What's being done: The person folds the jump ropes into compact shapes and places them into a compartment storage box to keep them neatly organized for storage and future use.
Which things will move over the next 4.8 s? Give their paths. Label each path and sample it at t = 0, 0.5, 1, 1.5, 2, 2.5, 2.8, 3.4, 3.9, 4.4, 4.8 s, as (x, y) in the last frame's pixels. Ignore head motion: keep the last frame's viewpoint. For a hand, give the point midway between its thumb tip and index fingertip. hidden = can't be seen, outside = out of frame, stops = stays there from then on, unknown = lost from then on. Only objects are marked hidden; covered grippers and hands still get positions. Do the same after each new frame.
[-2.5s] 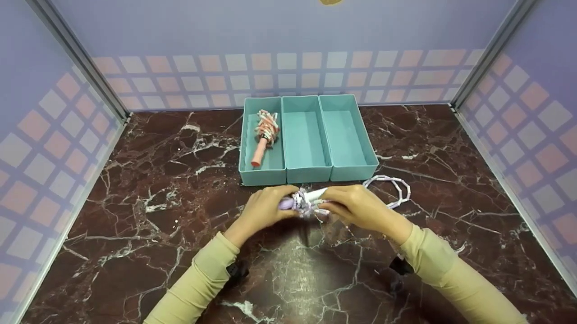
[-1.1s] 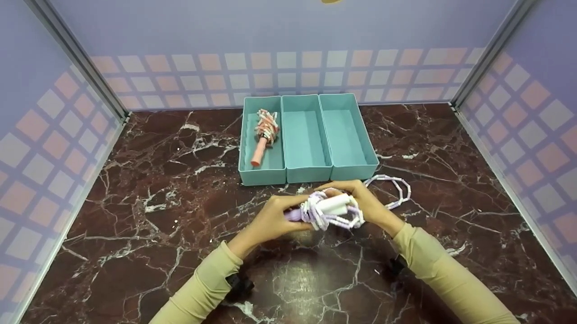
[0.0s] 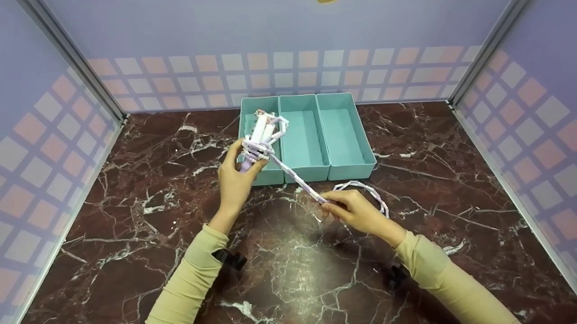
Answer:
purple and white beaded jump rope: (257, 148) (272, 159) (294, 187) (310, 221) (323, 228) (310, 189) (292, 170) (256, 150) (262, 159) (292, 190) (308, 222)
left hand: (255, 146) (268, 156) (285, 182) (302, 215) (314, 222) (301, 187) (285, 166) (253, 148) (256, 157) (282, 184) (301, 214)
right hand: (316, 204) (313, 212) (319, 194) (322, 181) (328, 177) (322, 183) (313, 191) (317, 204) (326, 194) (329, 187) (328, 182)

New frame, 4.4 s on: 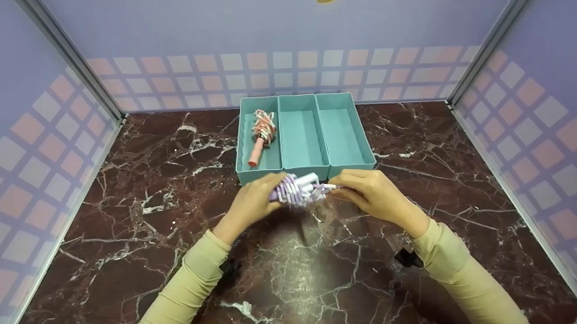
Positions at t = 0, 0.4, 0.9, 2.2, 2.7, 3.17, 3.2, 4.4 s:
purple and white beaded jump rope: (292, 190) (308, 222) (321, 241) (305, 182) (283, 165) (273, 160) (273, 160) (299, 187)
left hand: (281, 184) (300, 214) (313, 232) (297, 179) (276, 162) (268, 156) (267, 155) (289, 181)
right hand: (328, 187) (328, 182) (328, 181) (319, 192) (320, 198) (314, 198) (314, 199) (316, 208)

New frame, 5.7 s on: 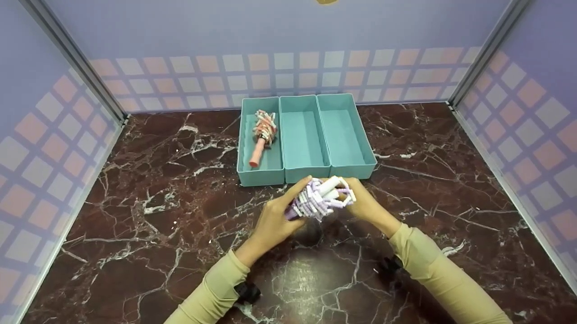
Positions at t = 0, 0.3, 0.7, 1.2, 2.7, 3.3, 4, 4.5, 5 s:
purple and white beaded jump rope: (312, 201) (311, 195) (304, 185) (300, 182) (305, 185) (305, 184) (306, 192) (309, 193) (312, 193)
left hand: (305, 195) (302, 190) (293, 183) (293, 179) (294, 182) (290, 184) (296, 191) (299, 191) (302, 191)
right hand: (319, 188) (324, 192) (323, 192) (327, 187) (325, 179) (327, 180) (325, 178) (334, 180) (334, 181)

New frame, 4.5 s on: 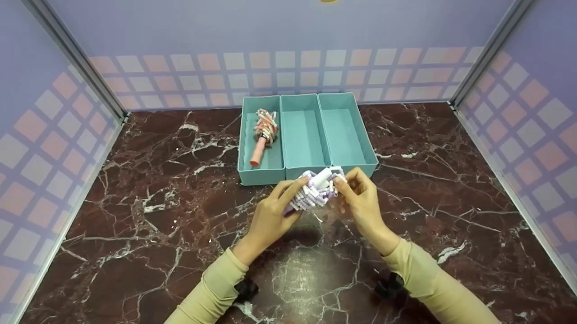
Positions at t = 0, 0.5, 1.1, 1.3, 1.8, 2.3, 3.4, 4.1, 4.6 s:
purple and white beaded jump rope: (310, 193) (313, 193) (313, 194) (312, 195) (308, 189) (311, 190) (317, 166) (321, 161) (320, 157)
left hand: (300, 191) (303, 191) (302, 191) (302, 191) (300, 186) (303, 185) (311, 162) (316, 157) (314, 152)
right hand: (336, 180) (335, 181) (332, 181) (334, 182) (335, 177) (343, 178) (342, 166) (350, 142) (356, 138)

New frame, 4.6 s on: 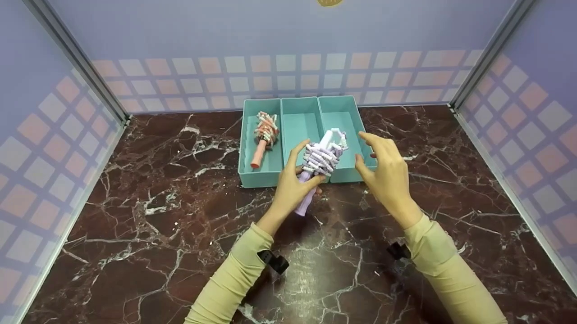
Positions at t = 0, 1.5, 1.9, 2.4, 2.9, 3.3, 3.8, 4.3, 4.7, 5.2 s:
purple and white beaded jump rope: (320, 159) (307, 136) (307, 130) (308, 121) (304, 111) (301, 114) (307, 134) stops
left hand: (314, 155) (300, 133) (299, 128) (301, 120) (295, 111) (292, 114) (295, 105) (297, 109) (295, 113) (303, 123)
right hand: (356, 141) (352, 159) (351, 165) (351, 168) stops

